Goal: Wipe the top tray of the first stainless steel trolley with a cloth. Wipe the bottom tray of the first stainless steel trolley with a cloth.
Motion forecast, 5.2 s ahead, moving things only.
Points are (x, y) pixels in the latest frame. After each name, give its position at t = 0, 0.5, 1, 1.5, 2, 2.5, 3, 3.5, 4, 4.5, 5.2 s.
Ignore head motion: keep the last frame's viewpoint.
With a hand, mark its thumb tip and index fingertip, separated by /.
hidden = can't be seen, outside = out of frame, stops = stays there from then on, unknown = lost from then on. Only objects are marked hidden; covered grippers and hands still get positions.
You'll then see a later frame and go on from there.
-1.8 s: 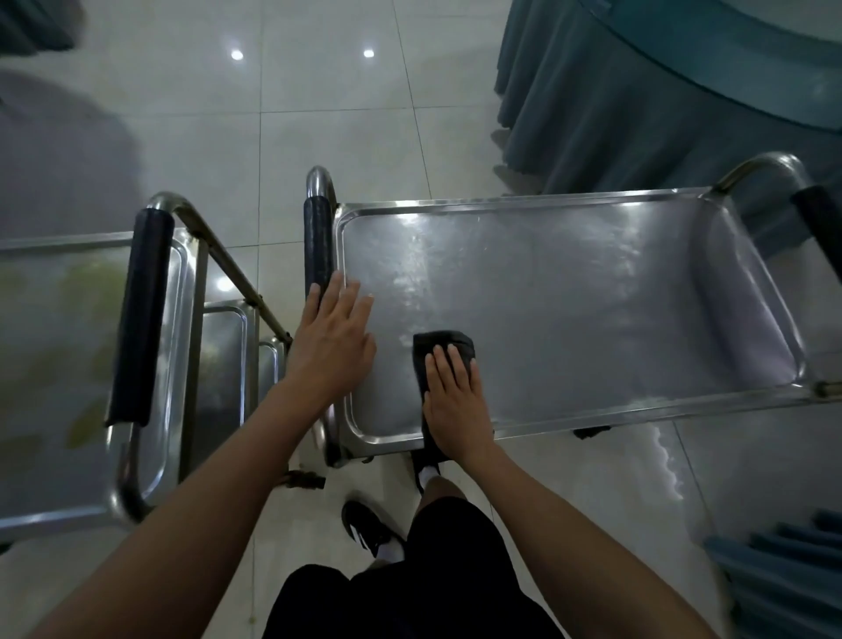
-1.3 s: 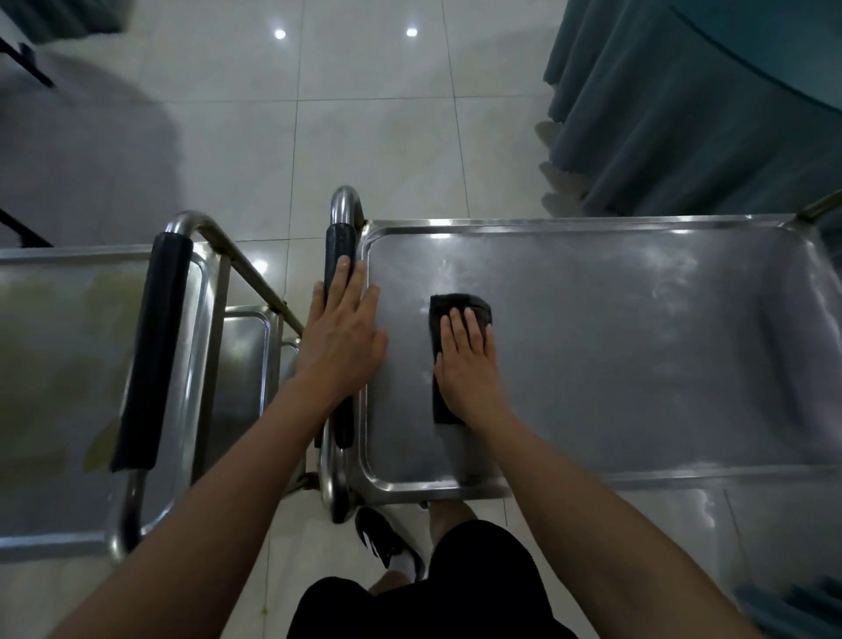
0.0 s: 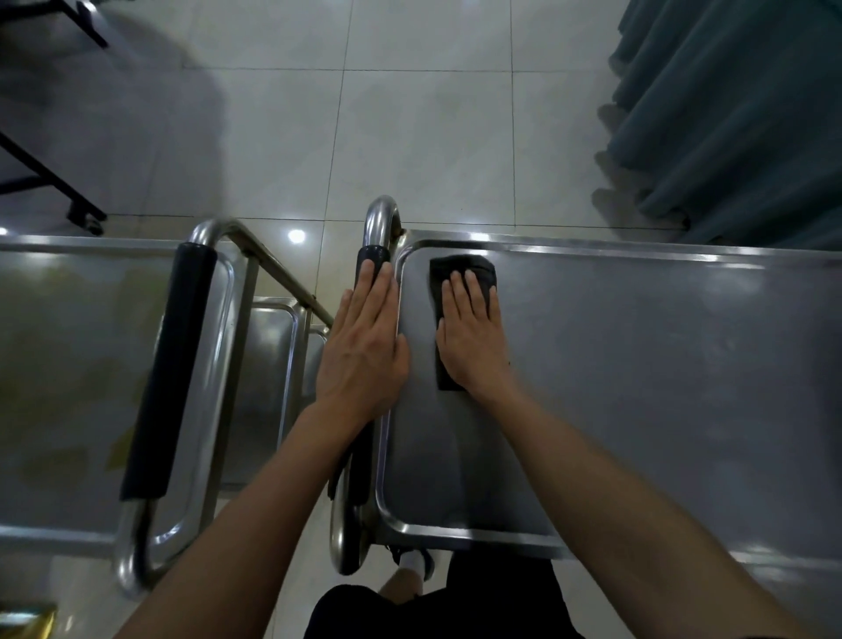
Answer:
dark folded cleaning cloth: (464, 320) (460, 427) (424, 470) (418, 408) (430, 313) (461, 313) (490, 406) (531, 484) (599, 610) outside (535, 525)
left hand: (398, 333)/(389, 274) (381, 336)/(392, 279) (377, 344)/(383, 293) (382, 348)/(383, 296) (381, 346)/(385, 295) (385, 347)/(385, 296) (390, 397)/(389, 342) (420, 503)/(431, 446) outside/(510, 598) outside (460, 566)/(462, 529)
right hand: (443, 321)/(452, 282) (438, 427)/(451, 384) (402, 477)/(416, 430) (395, 411)/(405, 366) (404, 316)/(415, 278) (438, 311)/(452, 275) (471, 411)/(481, 372) (525, 495)/(527, 454) (589, 625)/(589, 581) outside (531, 530)/(532, 505)

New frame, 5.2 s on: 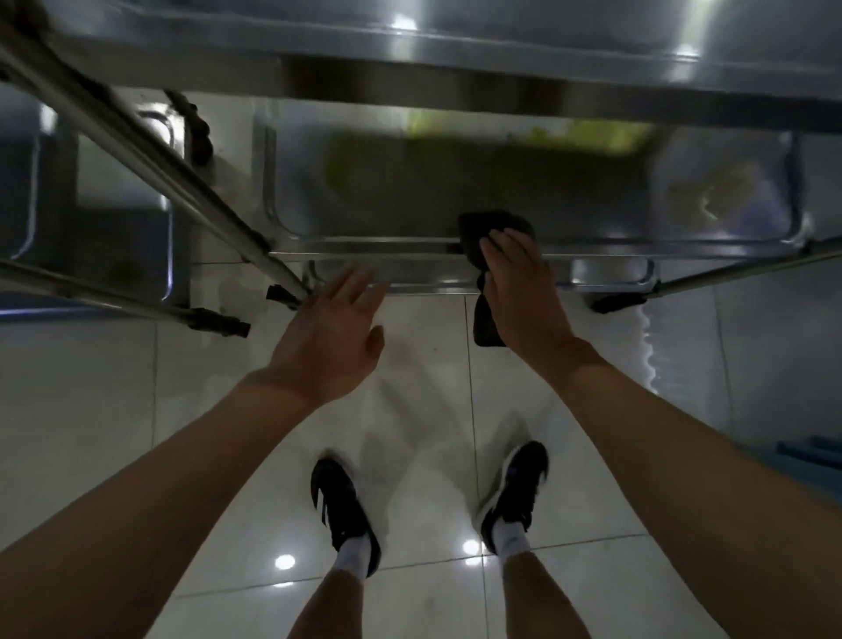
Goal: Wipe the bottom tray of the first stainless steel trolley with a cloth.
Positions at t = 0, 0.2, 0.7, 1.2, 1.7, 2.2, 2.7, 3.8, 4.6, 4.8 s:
dark folded cleaning cloth: (496, 271) (510, 236) (511, 218) (516, 178) (539, 148) (646, 149) (730, 158) (691, 207) (514, 196) (514, 197)
left hand: (379, 327)/(379, 275) (414, 306)/(415, 258) (455, 285)/(456, 239) (480, 247)/(484, 205) (521, 218)/(527, 180) (611, 214)/(610, 179) (681, 199)/(679, 183) (620, 245)/(613, 217) (469, 247)/(466, 212) (474, 246)/(472, 215)
right hand: (490, 278)/(490, 242) (503, 237)/(505, 202) (496, 215)/(501, 183) (501, 171)/(515, 132) (530, 138)/(538, 102) (635, 140)/(648, 109) (725, 146)/(739, 115) (679, 200)/(696, 168) (495, 197)/(506, 159) (496, 197)/(508, 156)

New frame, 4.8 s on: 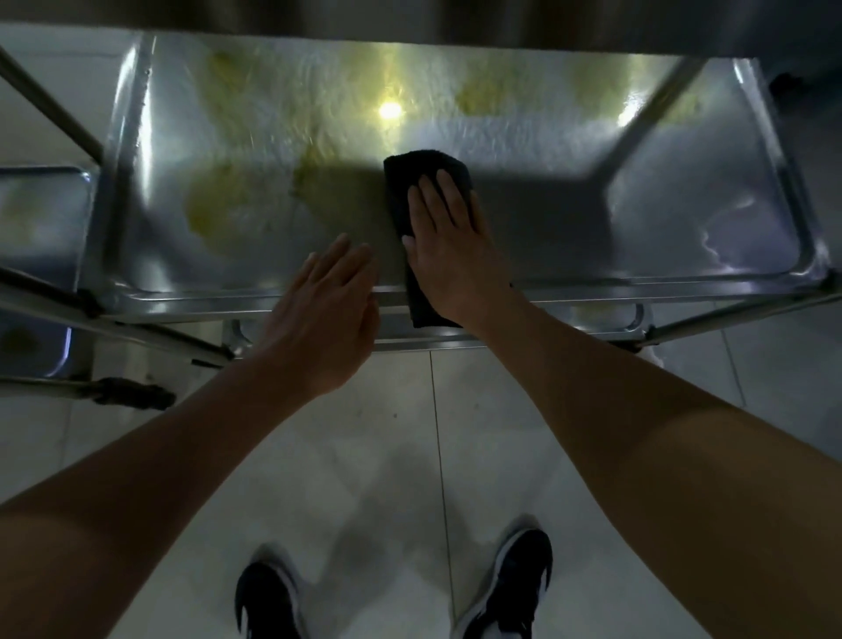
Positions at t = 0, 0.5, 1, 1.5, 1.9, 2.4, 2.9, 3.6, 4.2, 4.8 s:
dark folded cleaning cloth: (433, 235) (583, 236) (716, 231) (751, 199) (723, 190) (568, 185) (412, 179) (245, 161) (170, 191) (188, 245)
left hand: (371, 298)/(371, 258) (497, 293)/(498, 251) (619, 273)/(616, 236) (634, 243)/(630, 212) (611, 249)/(603, 216) (446, 273)/(441, 237) (278, 282)/(279, 242) (169, 330)/(173, 282) (133, 370)/(138, 317) (155, 357)/(154, 299)
right hand: (408, 235)/(421, 186) (561, 232)/(578, 190) (700, 223)/(713, 185) (733, 182)/(749, 149) (703, 176)/(720, 137) (544, 175)/(557, 136) (383, 167)/(391, 123) (206, 152)/(212, 105) (130, 183)/(127, 134) (162, 247)/(147, 197)

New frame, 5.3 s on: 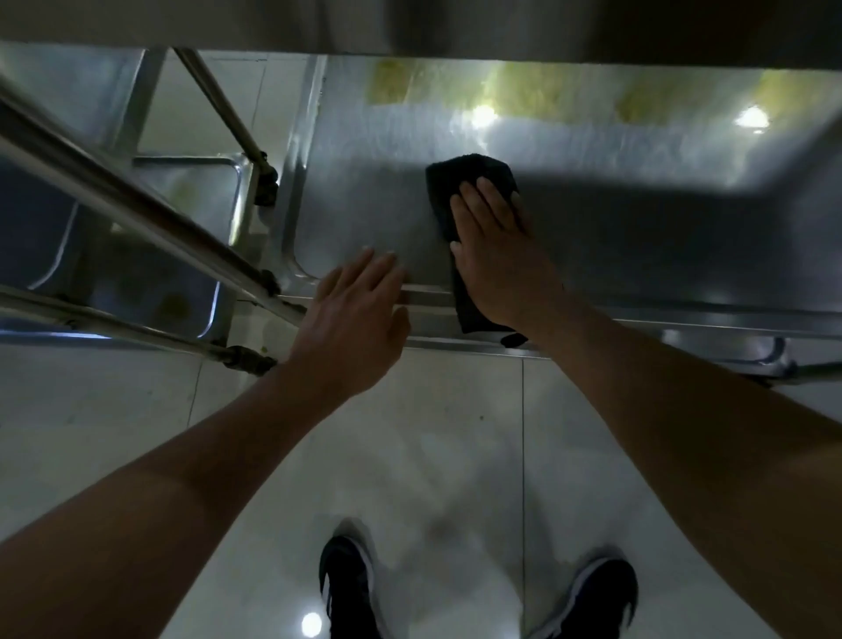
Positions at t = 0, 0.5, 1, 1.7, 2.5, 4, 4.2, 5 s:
dark folded cleaning cloth: (479, 241) (650, 250) outside outside (765, 173) (365, 146) (347, 149) (439, 211)
left hand: (402, 310)/(400, 267) (555, 306)/(554, 269) (737, 302)/(724, 265) outside/(823, 241) (665, 254)/(651, 227) (350, 286)/(345, 252) (339, 296)/(335, 255) (392, 295)/(384, 249)
right hand: (458, 243)/(463, 200) (630, 245)/(639, 204) (825, 243)/(839, 200) outside (746, 161)/(761, 116) (339, 139)/(334, 97) (322, 147)/(315, 107) (411, 215)/(413, 171)

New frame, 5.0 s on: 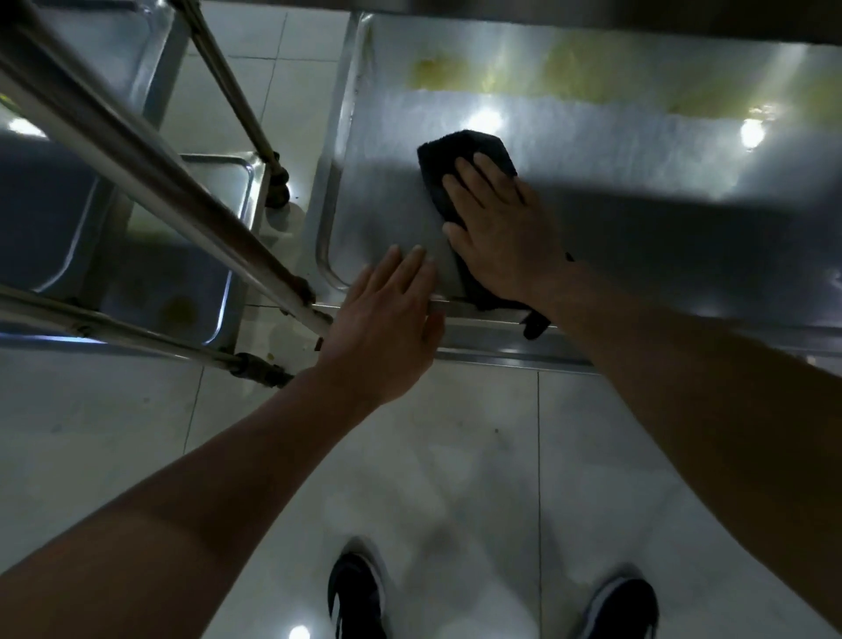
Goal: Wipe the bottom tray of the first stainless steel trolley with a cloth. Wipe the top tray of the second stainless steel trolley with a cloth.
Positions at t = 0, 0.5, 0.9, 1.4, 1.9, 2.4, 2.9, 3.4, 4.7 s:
dark folded cleaning cloth: (482, 220) (651, 273) (824, 326) outside hidden hidden hidden hidden hidden
left hand: (439, 308)/(427, 259) (581, 325)/(570, 272) (701, 353)/(700, 293) outside unknown
right hand: (452, 224)/(454, 178) (622, 275)/(630, 227) (816, 328)/(817, 278) outside unknown

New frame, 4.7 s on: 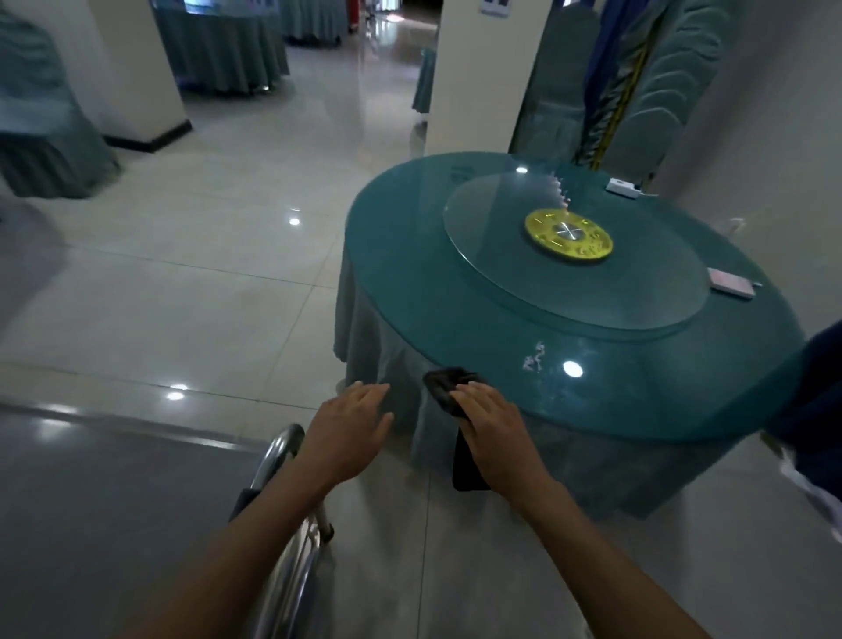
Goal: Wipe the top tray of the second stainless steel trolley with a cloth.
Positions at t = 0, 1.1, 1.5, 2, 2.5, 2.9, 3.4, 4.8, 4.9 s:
dark folded cleaning cloth: (463, 420) (333, 294) (244, 279) (153, 280) (72, 284) outside outside (152, 460) (151, 470)
left hand: (390, 412)/(384, 380) (280, 312)/(259, 317) (190, 315)/(166, 312) (124, 316)/(96, 323) (64, 322)/(34, 335) outside (30, 324)/(11, 349) (205, 438)/(192, 460) (204, 445)/(190, 467)
right hand: (464, 418)/(454, 392) (333, 298)/(312, 286) (253, 287)/(228, 276) (174, 285)/(137, 284) (86, 287)/(55, 291) (10, 299)/outside outside (151, 458)/(145, 474) (149, 468)/(139, 485)

